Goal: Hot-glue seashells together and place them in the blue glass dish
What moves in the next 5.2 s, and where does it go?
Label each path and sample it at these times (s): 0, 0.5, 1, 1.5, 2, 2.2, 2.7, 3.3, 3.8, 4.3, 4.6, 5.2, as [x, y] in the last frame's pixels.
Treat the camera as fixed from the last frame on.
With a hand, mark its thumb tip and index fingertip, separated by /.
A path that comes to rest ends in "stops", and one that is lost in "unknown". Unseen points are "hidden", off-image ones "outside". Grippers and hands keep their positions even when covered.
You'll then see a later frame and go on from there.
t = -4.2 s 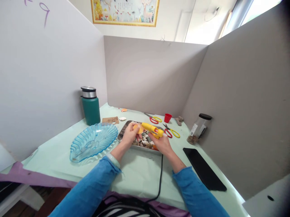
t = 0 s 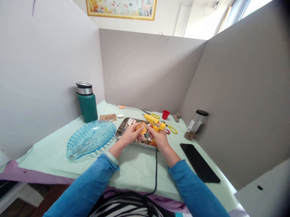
yellow hot glue gun: [155, 122] [155, 123] [154, 123] [153, 124] [153, 123] [152, 123] [152, 124] [150, 125] [149, 126] [153, 124] [155, 123] [156, 124]
orange seashell: [142, 129] [142, 130] [141, 130] [140, 130] [140, 130] [140, 130] [140, 130] [136, 125] [135, 125] [135, 124] [122, 116] [104, 130]
left hand: [146, 128]/[146, 127] [145, 128]/[144, 128] [145, 126]/[144, 129] [145, 126]/[142, 129] [145, 126]/[142, 129] [145, 126]/[142, 129] [145, 126]/[142, 129] [138, 122]/[135, 121] [137, 121]/[134, 120] [137, 121]/[135, 121] [124, 116]/[124, 114] [104, 133]/[106, 128]

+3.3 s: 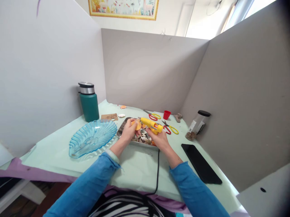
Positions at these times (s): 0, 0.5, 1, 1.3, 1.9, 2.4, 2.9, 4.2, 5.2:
orange seashell: [137, 125] [136, 125] [136, 124] [123, 116] [105, 130] [106, 132] [103, 126] [100, 124] [100, 124]
left hand: [139, 122]/[137, 121] [138, 121]/[135, 120] [139, 121]/[136, 121] [125, 115]/[126, 113] [106, 133]/[108, 128] [106, 136]/[102, 136] [105, 129]/[101, 124] [130, 128]/[133, 126] [137, 119]/[137, 118]

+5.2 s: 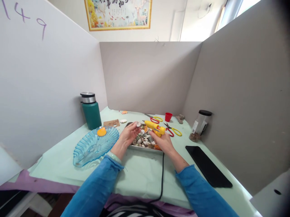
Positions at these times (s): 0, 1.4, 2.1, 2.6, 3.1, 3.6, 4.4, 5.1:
yellow hot glue gun: [155, 128] [157, 126] [159, 125] [160, 124] [162, 123] [164, 123] [160, 125] [155, 130]
small white seashell: [138, 124] [144, 129] [149, 132] [149, 130] [151, 128] [153, 130] [143, 127] [138, 125]
left hand: [138, 124]/[137, 123] [145, 134]/[145, 134] [152, 134]/[149, 133] [148, 130]/[147, 129] [149, 132]/[151, 128] [151, 134]/[151, 130] [144, 126]/[142, 126] [138, 124]/[137, 124]
right hand: [149, 131]/[150, 133] [151, 130]/[152, 131] [152, 129]/[153, 130] [152, 128]/[153, 130] [153, 128]/[155, 128] [154, 128]/[157, 126] [153, 129]/[155, 131] [150, 133]/[152, 132]

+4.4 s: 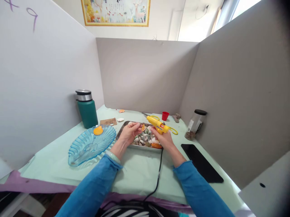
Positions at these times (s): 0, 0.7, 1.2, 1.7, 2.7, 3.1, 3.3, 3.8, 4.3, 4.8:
yellow hot glue gun: [158, 124] [153, 128] stops
left hand: [141, 124]/[139, 125] [135, 122]/[134, 123] [136, 123]/[136, 123] unknown

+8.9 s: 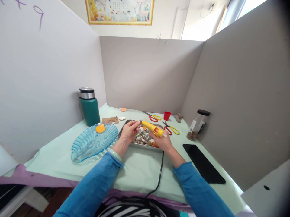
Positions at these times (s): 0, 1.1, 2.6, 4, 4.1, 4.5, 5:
yellow hot glue gun: [154, 128] [153, 128] [154, 127] [160, 122] stops
small white seashell: [139, 122] [139, 122] [139, 123] [151, 126] [152, 127] [144, 125] [146, 130]
left hand: [141, 122]/[139, 122] [140, 122]/[138, 122] [140, 123]/[139, 122] [152, 127]/[150, 127] [153, 128]/[151, 127] [148, 128]/[146, 126] [149, 136]/[147, 132]
right hand: [149, 131]/[151, 133] [149, 131]/[153, 133] [151, 130]/[152, 132] [152, 126]/[153, 128] stops

